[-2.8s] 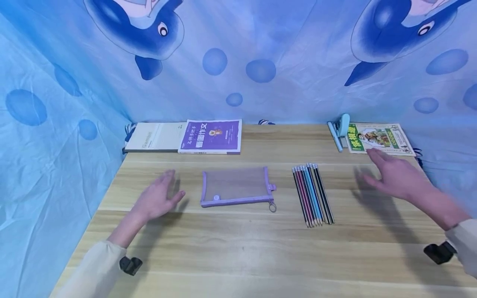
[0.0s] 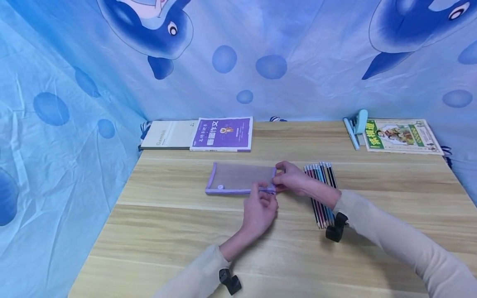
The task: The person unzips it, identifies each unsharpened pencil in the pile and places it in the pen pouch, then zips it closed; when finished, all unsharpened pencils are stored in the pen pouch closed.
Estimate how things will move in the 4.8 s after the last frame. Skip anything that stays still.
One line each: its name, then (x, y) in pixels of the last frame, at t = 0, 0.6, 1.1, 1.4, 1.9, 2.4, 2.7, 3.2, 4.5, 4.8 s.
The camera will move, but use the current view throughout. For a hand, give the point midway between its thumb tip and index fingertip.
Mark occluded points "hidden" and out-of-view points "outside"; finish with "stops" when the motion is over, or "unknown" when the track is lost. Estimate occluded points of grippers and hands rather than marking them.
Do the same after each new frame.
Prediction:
left hand: (268, 194) (266, 197) (266, 196) (264, 198) (245, 200) (213, 206) (205, 210) (234, 203) (243, 193) (244, 193)
right hand: (271, 176) (271, 176) (271, 179) (272, 180) (275, 180) (278, 177) (277, 176) (274, 175) (307, 190) (308, 191)

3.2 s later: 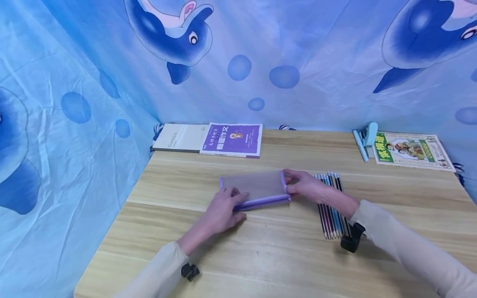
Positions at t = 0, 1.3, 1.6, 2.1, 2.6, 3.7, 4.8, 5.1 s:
red striped unsharpened pencil: hidden hidden hidden (319, 208) (319, 206) (272, 187) hidden hidden
left hand: (242, 207) (252, 197) (253, 197) (254, 198) (255, 196) (256, 187) stops
right hand: (282, 182) (316, 197) (316, 198) (315, 200) (315, 198) (273, 178) (292, 184) (320, 197)

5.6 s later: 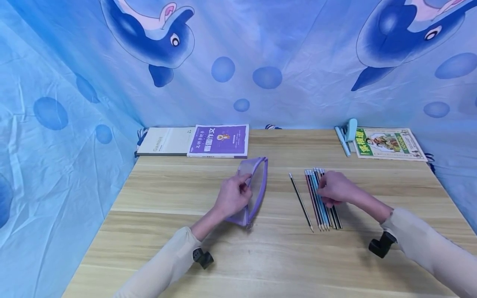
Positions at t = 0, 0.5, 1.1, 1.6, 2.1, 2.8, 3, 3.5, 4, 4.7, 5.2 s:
black striped unsharpened pencil: hidden hidden hidden (321, 197) (319, 191) (290, 182) (277, 180) (262, 181) (259, 183) hidden hidden
right hand: (316, 195) (317, 195) (318, 192) (319, 193) (315, 188) (291, 174) (277, 174) (263, 177) (258, 182) (267, 178) (307, 177)

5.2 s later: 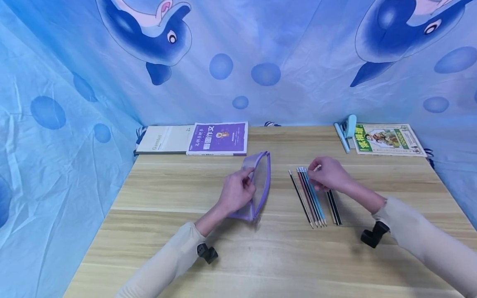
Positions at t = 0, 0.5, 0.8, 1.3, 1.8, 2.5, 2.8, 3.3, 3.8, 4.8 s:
yellow unsharpened pencil: (329, 199) (329, 199) (329, 199) (326, 196) (323, 196) (317, 190) (296, 181) (276, 175) (265, 178) hidden
right hand: (306, 175) (319, 186) (316, 188) (322, 187) (317, 187) (309, 177) (294, 168) (278, 162) (266, 167) (260, 178)

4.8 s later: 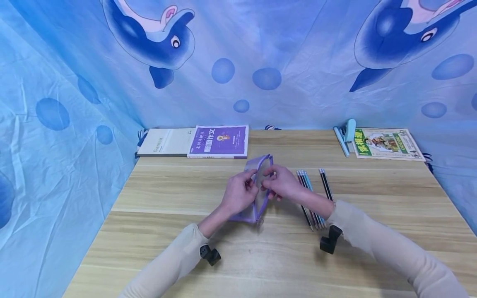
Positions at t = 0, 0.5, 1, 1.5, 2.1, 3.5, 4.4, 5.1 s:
dark green unsharpened pencil: (328, 195) (328, 195) (328, 195) (327, 201) (325, 201) (272, 182) (260, 185) hidden
right hand: (260, 181) (291, 174) (323, 188) (321, 189) (318, 190) (271, 168) (261, 179) (295, 172)

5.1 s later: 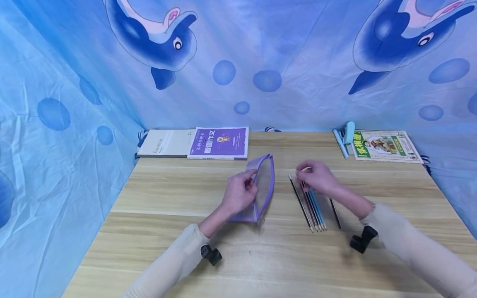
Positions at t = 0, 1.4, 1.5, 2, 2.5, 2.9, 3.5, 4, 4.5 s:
dark blue unsharpened pencil: (332, 201) (331, 200) (331, 200) (314, 189) (287, 176) (272, 180) (264, 184) hidden hidden
right hand: (295, 173) (324, 189) (323, 188) (310, 176) (287, 164) (272, 167) (264, 176) (264, 180) (282, 172)

